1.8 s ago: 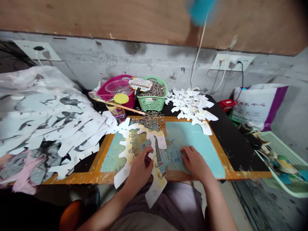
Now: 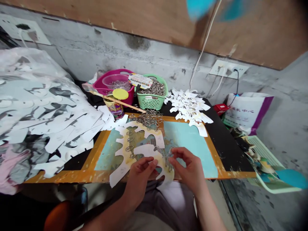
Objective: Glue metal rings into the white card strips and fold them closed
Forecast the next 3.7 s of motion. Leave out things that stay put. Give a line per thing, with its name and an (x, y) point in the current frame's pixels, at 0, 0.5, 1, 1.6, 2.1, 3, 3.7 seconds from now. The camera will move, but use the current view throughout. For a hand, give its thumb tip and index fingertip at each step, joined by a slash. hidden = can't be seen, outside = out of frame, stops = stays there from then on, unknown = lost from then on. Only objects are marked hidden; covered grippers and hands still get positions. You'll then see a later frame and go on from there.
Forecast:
white notched card strip: (161, 162) (161, 162) (160, 161) (159, 161) (159, 161) (158, 167) (156, 175)
small metal ring: (170, 152) (167, 155) (163, 155) (164, 159) hidden hidden hidden
left hand: (158, 160)/(155, 161) (157, 159)/(154, 158) (157, 157)/(153, 157) (156, 158)/(153, 156) (158, 156)/(150, 156) (157, 186)/(148, 169) (156, 168)/(160, 166)
right hand: (170, 158)/(170, 154) (166, 158)/(165, 160) (166, 156)/(163, 163) (166, 152)/(164, 157) (167, 156)/(165, 153) (166, 163)/(164, 166) (162, 169)/(160, 169)

